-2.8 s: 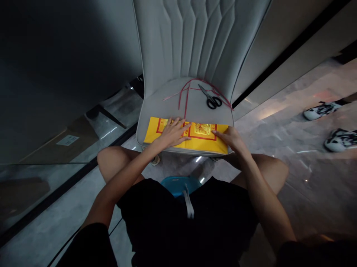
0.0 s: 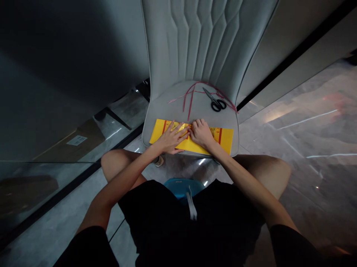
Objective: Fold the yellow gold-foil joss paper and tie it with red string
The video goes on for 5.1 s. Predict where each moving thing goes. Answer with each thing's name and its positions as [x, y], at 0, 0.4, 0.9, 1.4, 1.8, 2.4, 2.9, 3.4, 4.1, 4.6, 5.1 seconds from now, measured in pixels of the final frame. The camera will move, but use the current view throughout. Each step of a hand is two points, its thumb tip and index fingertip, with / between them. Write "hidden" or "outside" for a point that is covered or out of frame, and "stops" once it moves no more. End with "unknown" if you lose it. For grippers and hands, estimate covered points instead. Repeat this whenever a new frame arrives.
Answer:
yellow gold-foil joss paper stack: [191, 140] [192, 140] [193, 136] [192, 134] stops
red string: [192, 94] [192, 94] [192, 94] [192, 94] [192, 94] [192, 94] [192, 94] [192, 94] [192, 94] [192, 94] [195, 108]
left hand: [184, 150]/[190, 134] [184, 147]/[191, 135] [189, 140]/[188, 126] [179, 128]/[176, 117] [171, 125]/[161, 116] [169, 127]/[161, 116] [160, 124]/[153, 114] [173, 126]/[166, 116] [168, 126]/[163, 115] [165, 119]/[159, 108] [161, 112]/[158, 104]
right hand: [190, 128]/[190, 128] [191, 127]/[191, 126] [191, 123]/[190, 123] [194, 122]/[195, 122] [196, 122]/[196, 123] [213, 125]/[216, 117] [214, 125]/[216, 118] [216, 124]/[218, 117] [222, 123]/[223, 115] [216, 100]/[217, 98] unknown

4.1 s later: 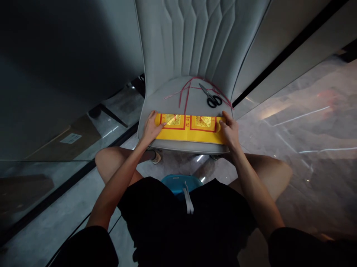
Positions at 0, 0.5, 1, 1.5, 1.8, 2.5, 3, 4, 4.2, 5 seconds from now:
red string: [189, 90] [189, 90] [190, 104] [194, 142] [235, 147] [196, 127] [190, 119] [191, 122] [194, 123] [186, 129]
left hand: [164, 123]/[159, 112] [161, 116]/[155, 105] [157, 109]/[154, 101] [192, 122]/[202, 120] [198, 170]/[208, 181] [177, 147]/[179, 146] [193, 122]/[193, 120] [191, 134]/[191, 131] [192, 143]/[191, 142] [186, 121]/[184, 119]
right hand: [218, 119]/[219, 112] [211, 97]/[213, 94] unknown

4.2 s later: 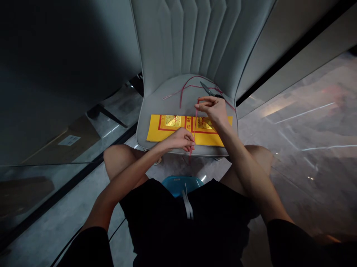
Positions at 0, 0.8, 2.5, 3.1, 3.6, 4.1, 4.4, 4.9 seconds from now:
yellow gold-foil joss paper stack: [190, 128] [190, 128] [189, 131] [189, 131] [190, 131] [193, 134] [192, 137] hidden
red string: [195, 125] [187, 131] [189, 135] [188, 134] [187, 134] [187, 135] [186, 135] [186, 127]
left hand: [193, 145]/[193, 144] [187, 121]/[184, 119] [189, 124]/[189, 115] [188, 124]/[188, 116] [187, 124]/[187, 120] [189, 122]/[186, 118] [190, 124]/[183, 119] [187, 111]/[178, 106]
right hand: [192, 106]/[196, 102] [187, 113]/[188, 107] [191, 116]/[186, 112] [191, 115]/[187, 112] [190, 114]/[186, 110] [195, 110]/[192, 114] [181, 157]/[189, 161] [183, 141]/[180, 143]

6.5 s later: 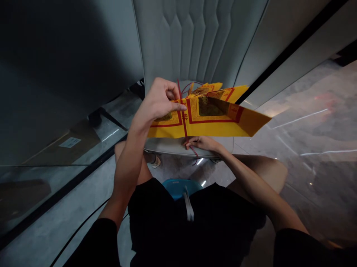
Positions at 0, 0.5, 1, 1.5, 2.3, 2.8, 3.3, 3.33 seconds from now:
yellow gold-foil joss paper stack: [189, 119] [189, 118] [187, 118] [187, 125] [189, 126] stops
red string: [185, 128] [186, 127] [184, 128] [185, 128] [192, 132] [187, 132] [193, 133] [191, 133]
left hand: [187, 109]/[178, 103] [189, 110]/[179, 104] [191, 110]/[178, 104] [190, 118]/[183, 112] stops
right hand: [184, 145]/[186, 150] [181, 155]/[179, 152] [186, 165]/[189, 162] [185, 105]/[186, 109] [187, 106]/[187, 113] [190, 107]/[190, 116] unknown

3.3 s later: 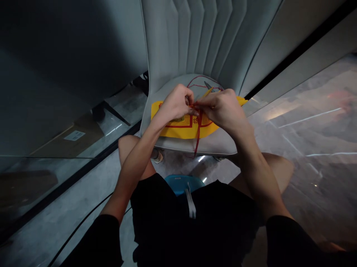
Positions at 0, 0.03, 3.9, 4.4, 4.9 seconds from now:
yellow gold-foil joss paper stack: [195, 122] [195, 122] [192, 158] [190, 159] hidden
red string: [199, 129] [197, 129] [203, 135] [200, 134] [191, 136]
left hand: [196, 116]/[190, 108] [196, 116]/[190, 108] [174, 172]/[193, 189] [193, 163]/[184, 178] unknown

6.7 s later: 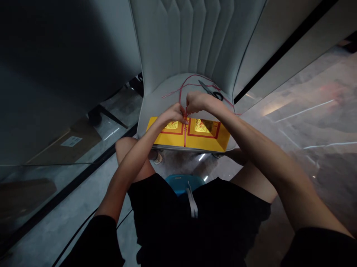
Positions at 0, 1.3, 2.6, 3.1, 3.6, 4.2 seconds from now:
red string: [185, 125] [192, 131] [194, 133] [194, 133] [194, 133] [194, 130]
left hand: [185, 125]/[184, 119] [190, 121]/[194, 119] [175, 123]/[168, 120] unknown
right hand: [187, 116]/[188, 116] [196, 125]/[191, 128] [195, 125]/[193, 126] stops

